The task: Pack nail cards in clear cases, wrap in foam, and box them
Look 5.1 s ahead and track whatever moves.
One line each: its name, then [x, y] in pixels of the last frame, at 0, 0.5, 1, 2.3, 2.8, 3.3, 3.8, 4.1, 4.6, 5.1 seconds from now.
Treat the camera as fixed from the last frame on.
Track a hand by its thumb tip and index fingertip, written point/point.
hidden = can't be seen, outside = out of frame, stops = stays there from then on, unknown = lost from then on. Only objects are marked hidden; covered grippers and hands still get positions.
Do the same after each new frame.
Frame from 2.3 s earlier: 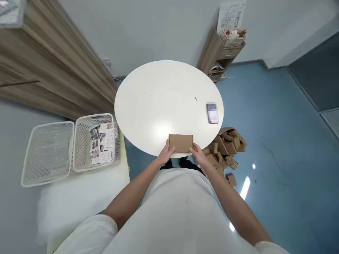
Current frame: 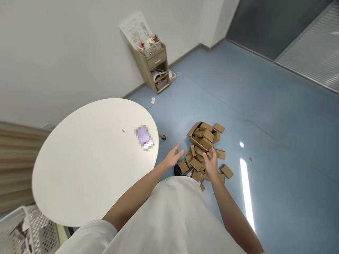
left hand: [183, 151]/[181, 144] [120, 178]/[115, 173] [76, 228]/[80, 219] outside outside outside outside outside outside outside
right hand: [204, 154]/[212, 148] [143, 157]/[144, 148] [85, 210]/[92, 201] outside outside outside outside outside outside outside

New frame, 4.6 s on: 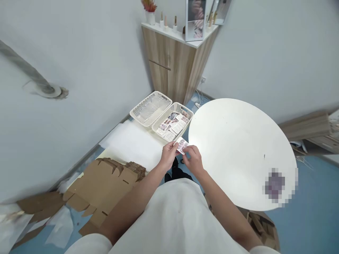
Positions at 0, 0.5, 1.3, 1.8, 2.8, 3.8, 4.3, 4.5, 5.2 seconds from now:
white card of purple press-on nails: [182, 145] [205, 168] [232, 167] [234, 168] [207, 148] [203, 146] [203, 147] [199, 141] [196, 136]
left hand: [179, 143]/[182, 144] [206, 165]/[206, 161] [231, 165]/[227, 161] [232, 175]/[232, 157] [203, 152]/[206, 140] [198, 151]/[200, 142] [196, 157]/[199, 150] [194, 152]/[196, 144] [193, 149]/[193, 139]
right hand: [185, 155]/[182, 152] [215, 168]/[213, 159] [243, 172]/[238, 169] [243, 167]/[238, 165] [209, 155]/[213, 143] [204, 153]/[205, 145] [201, 159]/[202, 152] [197, 153]/[198, 146] [195, 149]/[196, 141]

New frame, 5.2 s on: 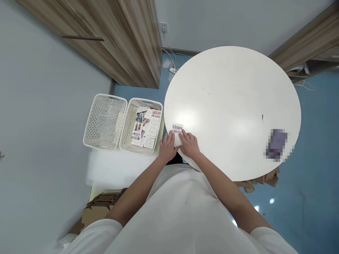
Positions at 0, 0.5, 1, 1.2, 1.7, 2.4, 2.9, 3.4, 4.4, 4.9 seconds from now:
clear plastic hinged case: hidden hidden hidden hidden hidden hidden [103, 136] [107, 133] [174, 204] [227, 177]
left hand: [179, 146]/[175, 134] [182, 152]/[175, 139] [200, 180]/[192, 168] [199, 189]/[191, 175] [157, 217]/[149, 203] [122, 199]/[120, 187] [103, 138]/[96, 132] [106, 137]/[99, 127] [168, 213]/[168, 191] [224, 179]/[218, 167]
right hand: [181, 145]/[180, 134] [186, 155]/[185, 141] [214, 191]/[206, 176] [214, 196]/[204, 180] [175, 208]/[166, 190] [131, 179]/[126, 168] [110, 139]/[105, 129] [110, 139]/[106, 129] [184, 206]/[180, 194] [245, 178]/[238, 167]

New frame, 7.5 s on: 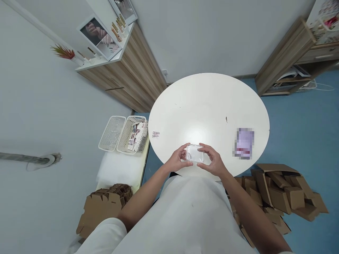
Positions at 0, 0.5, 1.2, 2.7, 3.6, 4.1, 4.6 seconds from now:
clear plastic hinged case: [195, 153] [194, 155] [194, 152] [195, 146] stops
left hand: [194, 165]/[192, 144] [193, 166]/[191, 146] [188, 162]/[187, 155] [188, 162]/[188, 153] [171, 160]/[172, 152] [155, 140]/[153, 131] [155, 139]/[155, 131]
right hand: [199, 165]/[199, 150] [206, 158]/[204, 150] [202, 151]/[200, 148] [198, 160]/[199, 153] [196, 160]/[206, 152] [158, 141]/[161, 131] [160, 140]/[161, 133]

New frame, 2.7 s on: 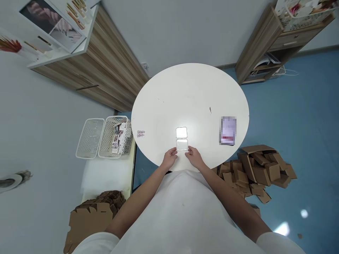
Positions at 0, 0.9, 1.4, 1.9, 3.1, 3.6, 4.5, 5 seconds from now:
white card of purple press-on nails: [141, 133] [141, 133] [139, 134] [140, 134] [182, 150] [182, 145] [181, 147] [172, 157]
clear plastic hinged case: [182, 140] [181, 139] [181, 139] [181, 139] [181, 139] [181, 139] [181, 142] [173, 151]
left hand: [177, 157]/[176, 148] [160, 157]/[160, 149] [141, 140]/[138, 130] [141, 138]/[140, 130] [179, 156]/[179, 144] [179, 152]/[180, 141] [178, 151]/[176, 146] [170, 154]/[168, 153]
right hand: [186, 153]/[187, 146] [184, 154]/[194, 144] [144, 139]/[146, 129] [146, 138]/[147, 131] [184, 156]/[184, 144] [185, 152]/[184, 140] [186, 154]/[188, 143] [177, 164]/[181, 152]

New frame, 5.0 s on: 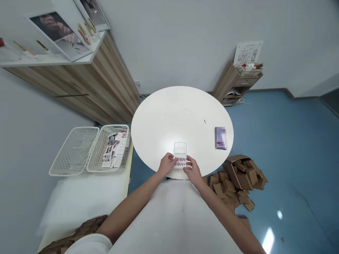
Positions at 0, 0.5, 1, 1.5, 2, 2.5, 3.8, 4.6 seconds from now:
white card of purple press-on nails: [181, 162] [179, 166] [179, 173] [179, 170] [188, 171] [194, 163] [143, 144] [142, 141]
clear plastic hinged case: [180, 156] [180, 160] [181, 169] [179, 169] [188, 171] [194, 163] [142, 143] [140, 140]
left hand: [177, 159]/[175, 159] [172, 164]/[174, 159] [171, 171]/[175, 165] [171, 169]/[174, 165] [180, 171]/[182, 166] [193, 170]/[192, 168] [141, 150]/[138, 147] [140, 149]/[137, 142]
right hand: [186, 169]/[187, 156] [187, 171]/[189, 161] [188, 166]/[187, 158] [192, 172]/[187, 163] [194, 177]/[196, 171] [201, 167]/[200, 161] [147, 145]/[150, 142] [146, 142]/[148, 140]

